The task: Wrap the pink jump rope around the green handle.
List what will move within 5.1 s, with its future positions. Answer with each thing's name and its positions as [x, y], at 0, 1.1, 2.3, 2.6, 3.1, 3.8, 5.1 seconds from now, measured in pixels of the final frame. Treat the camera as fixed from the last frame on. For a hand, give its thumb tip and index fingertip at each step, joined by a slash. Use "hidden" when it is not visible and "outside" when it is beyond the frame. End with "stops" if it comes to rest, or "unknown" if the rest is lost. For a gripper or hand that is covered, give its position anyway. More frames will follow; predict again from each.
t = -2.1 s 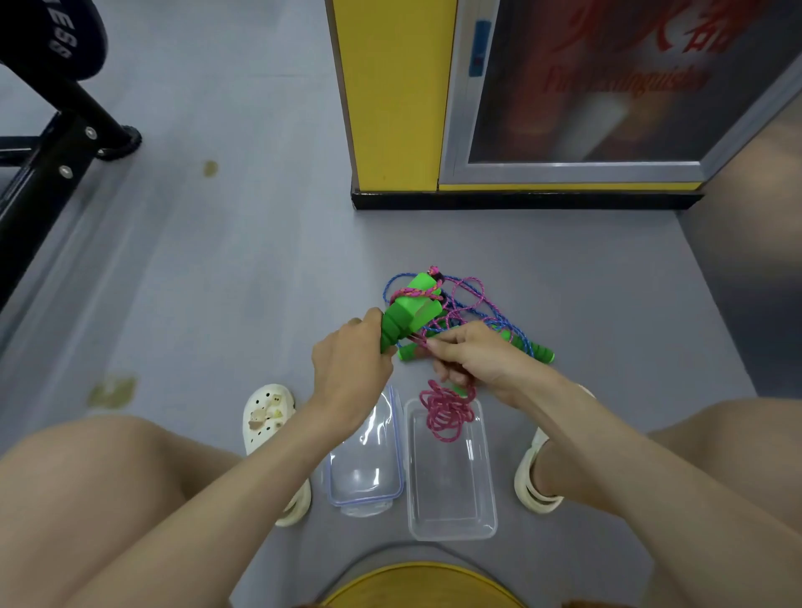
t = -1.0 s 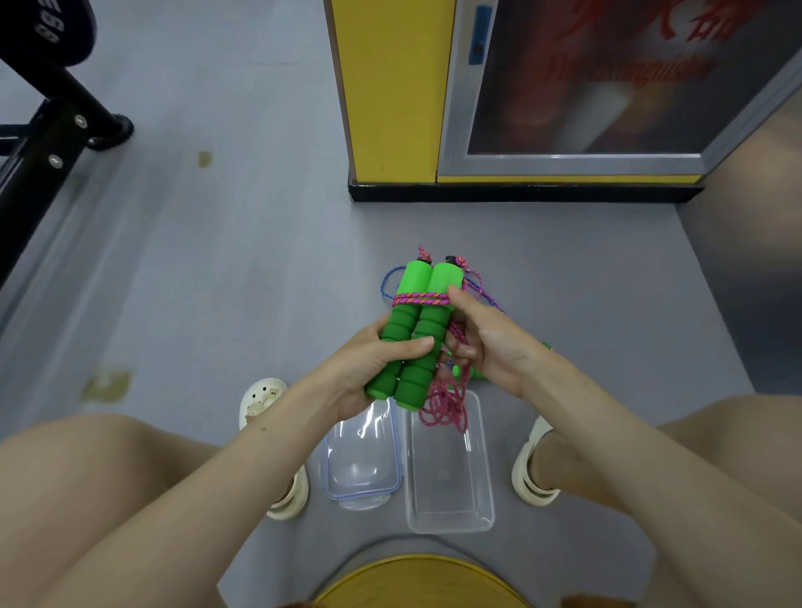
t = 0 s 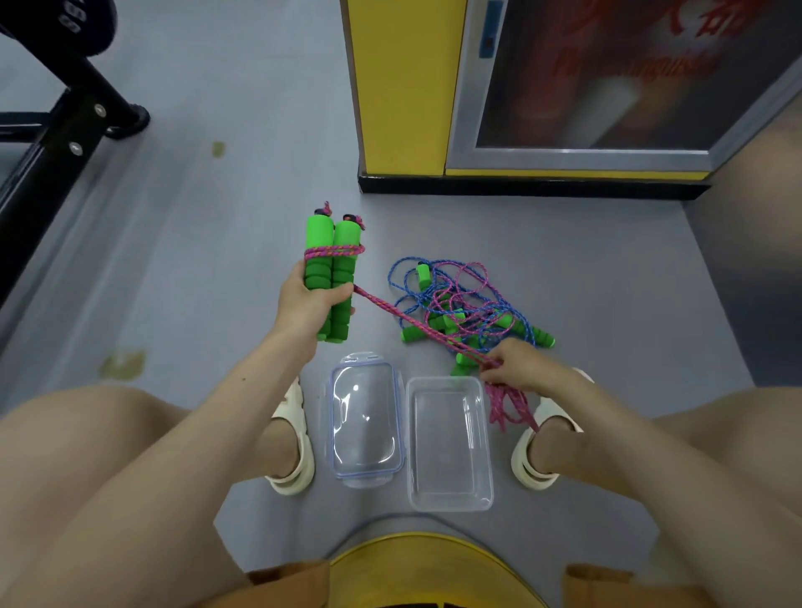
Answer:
pink jump rope with green handles: [331, 272] [305, 298] [314, 305] [290, 294] [297, 302] [390, 306] [431, 306]
left hand: [349, 287]/[333, 268] [325, 312]/[307, 297] [331, 320]/[315, 304] [313, 308]/[293, 293] [318, 316]/[298, 300] [402, 327]/[396, 304] [444, 334]/[440, 299]
right hand: [487, 380]/[501, 382] [507, 314]/[518, 316] [532, 310]/[535, 293] [517, 342]/[521, 346] [578, 283]/[548, 308] [472, 357]/[469, 313] [458, 323]/[458, 332]

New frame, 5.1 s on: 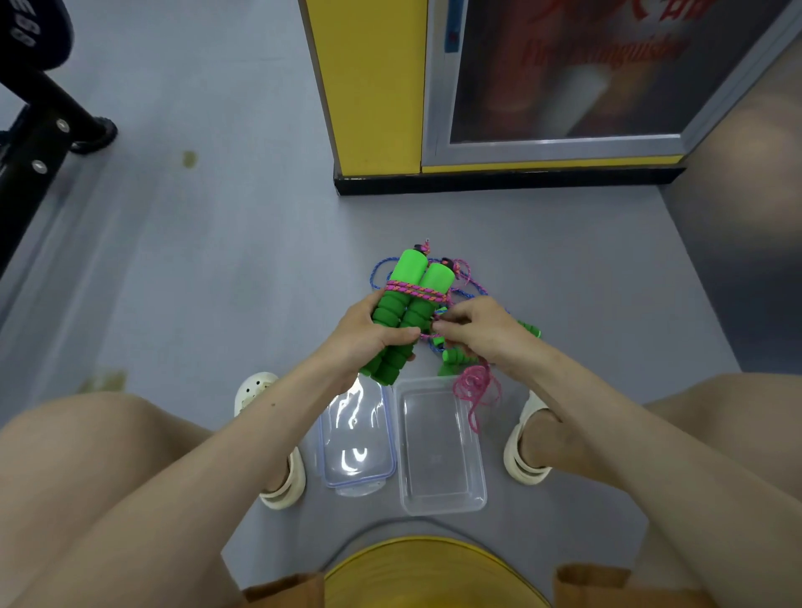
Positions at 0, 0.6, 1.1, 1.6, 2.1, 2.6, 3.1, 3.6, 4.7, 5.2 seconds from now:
pink jump rope with green handles: [406, 310] [414, 307] [419, 300] [413, 314] [410, 314] [399, 315] [403, 307] [425, 308] [404, 307] [402, 300]
left hand: [420, 338]/[414, 302] [392, 328]/[396, 270] [375, 352]/[400, 279] [429, 316]/[428, 316] [428, 340]/[424, 314] [404, 345]/[403, 314] [388, 333]/[384, 284] [412, 343]/[406, 278] [410, 335]/[400, 313] [396, 325]/[381, 290]
right hand: [435, 325]/[435, 334] [429, 344]/[430, 352] [414, 300]/[426, 333] [430, 289]/[433, 322] [430, 290]/[423, 326] [428, 323]/[432, 330] [412, 336]/[410, 350] [417, 297]/[433, 344] [433, 332]/[432, 340] [417, 338]/[420, 347]

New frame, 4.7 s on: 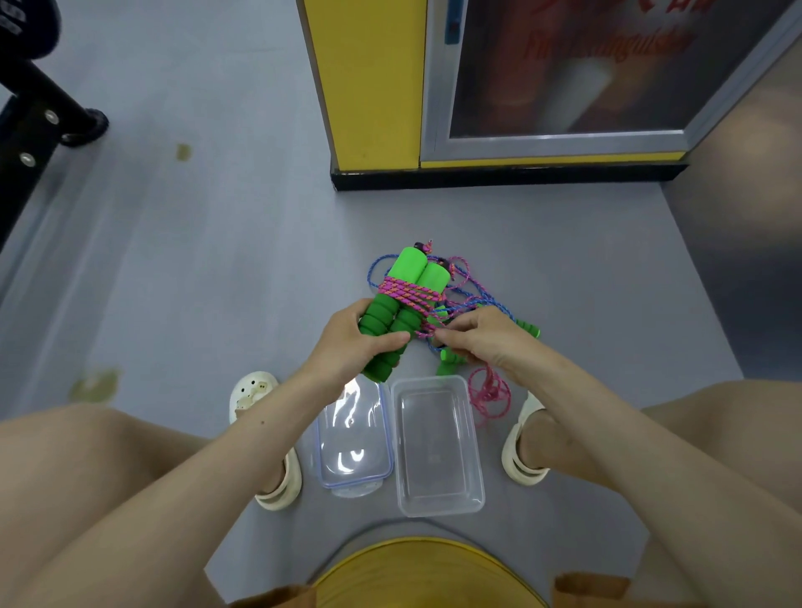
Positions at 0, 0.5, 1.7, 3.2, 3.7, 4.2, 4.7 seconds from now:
pink jump rope with green handles: [402, 308] [400, 301] [407, 313] [403, 296] [415, 297] [428, 301] [404, 308]
left hand: [409, 338]/[399, 314] [394, 326]/[379, 290] [412, 328]/[416, 325] [385, 320]/[383, 267] [364, 345]/[381, 286] [422, 332]/[414, 281] [413, 341]/[408, 312]
right hand: [433, 333]/[431, 342] [416, 340]/[419, 350] [427, 295]/[419, 335] [420, 327]/[418, 341] [413, 325]/[405, 341] [422, 298]/[426, 329] [417, 301]/[413, 335]

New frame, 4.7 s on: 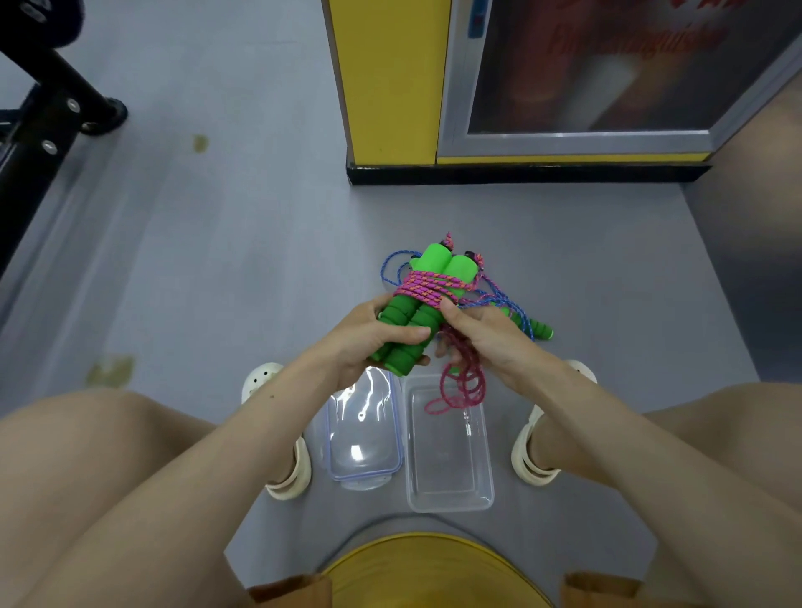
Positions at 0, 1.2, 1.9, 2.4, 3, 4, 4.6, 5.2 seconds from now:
pink jump rope with green handles: [424, 305] [412, 293] [404, 289] [404, 287] [420, 298] [424, 308] [403, 296] [405, 286]
left hand: [432, 338]/[426, 309] [422, 327]/[420, 301] [413, 330]/[404, 295] [412, 329]/[401, 298] [396, 324]/[395, 275] [433, 319]/[434, 321] [415, 322]/[402, 296] [418, 318]/[399, 279]
right hand: [437, 298]/[431, 332] [423, 343]/[418, 316] [434, 320]/[431, 335] [429, 318]/[425, 342] [426, 327]/[420, 347] [435, 301]/[430, 336] [430, 347]/[439, 339] [423, 328]/[428, 348]

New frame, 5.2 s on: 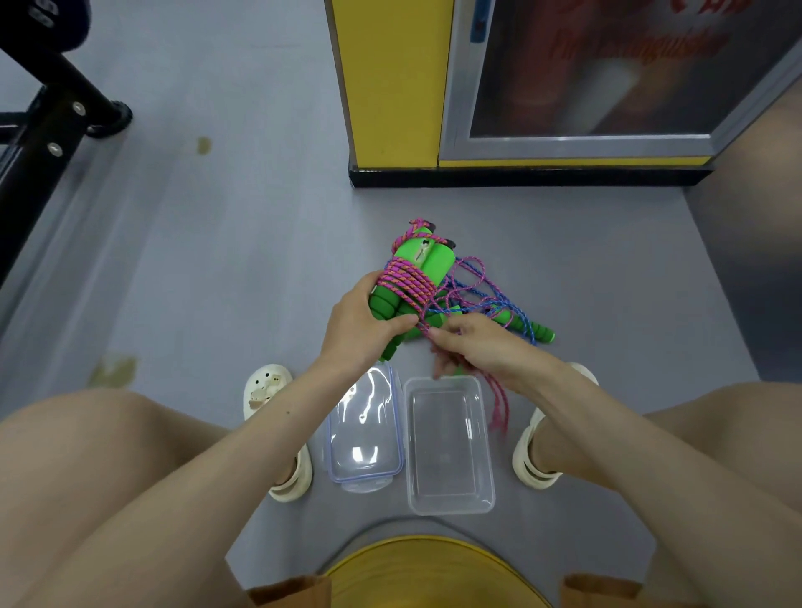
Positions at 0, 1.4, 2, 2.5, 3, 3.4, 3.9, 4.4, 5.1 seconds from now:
pink jump rope with green handles: [407, 287] [423, 298] [434, 296] [421, 297] [403, 293] [404, 287] [410, 294] [379, 299] [403, 301]
left hand: [420, 320]/[401, 280] [392, 348]/[398, 276] [438, 335]/[405, 280] [427, 332]/[428, 316] [407, 330]/[395, 306] [414, 321]/[410, 305] [416, 328]/[414, 311] [389, 332]/[384, 318] [395, 336]/[377, 307]
right hand: [424, 329]/[430, 349] [420, 324]/[422, 351] [421, 301]/[444, 330] [424, 307]/[431, 341] [429, 343]/[437, 334] [429, 329]/[431, 320] [430, 328]/[439, 310] [435, 355]/[428, 337] [404, 344]/[407, 359]

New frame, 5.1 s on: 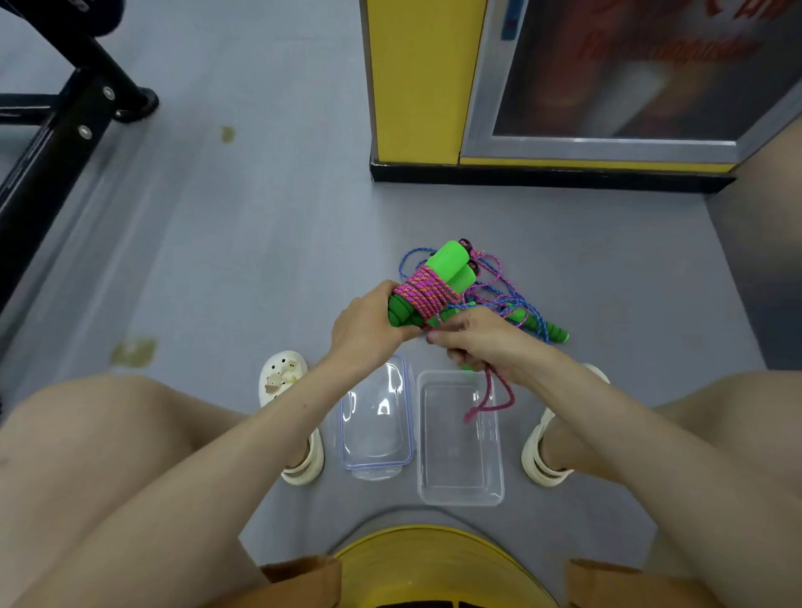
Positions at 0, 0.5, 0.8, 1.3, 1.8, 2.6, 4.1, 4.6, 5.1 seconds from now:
pink jump rope with green handles: [429, 291] [435, 290] [455, 283] [439, 291] [427, 284] [454, 284] [434, 293] [452, 307] [440, 328]
left hand: [419, 325]/[402, 295] [399, 319]/[403, 282] [451, 362]/[431, 280] [445, 320]/[446, 321] [428, 316]/[398, 298] [454, 367]/[430, 284] [415, 326]/[403, 289] [385, 346]/[415, 308] [454, 354]/[445, 324]
right hand: [428, 333]/[430, 347] [429, 322]/[421, 340] [432, 295]/[453, 325] [442, 298]/[454, 329] [445, 313]/[438, 340] [431, 301]/[451, 326] [443, 328]/[444, 348] [472, 266]/[442, 336] [446, 306]/[449, 330]

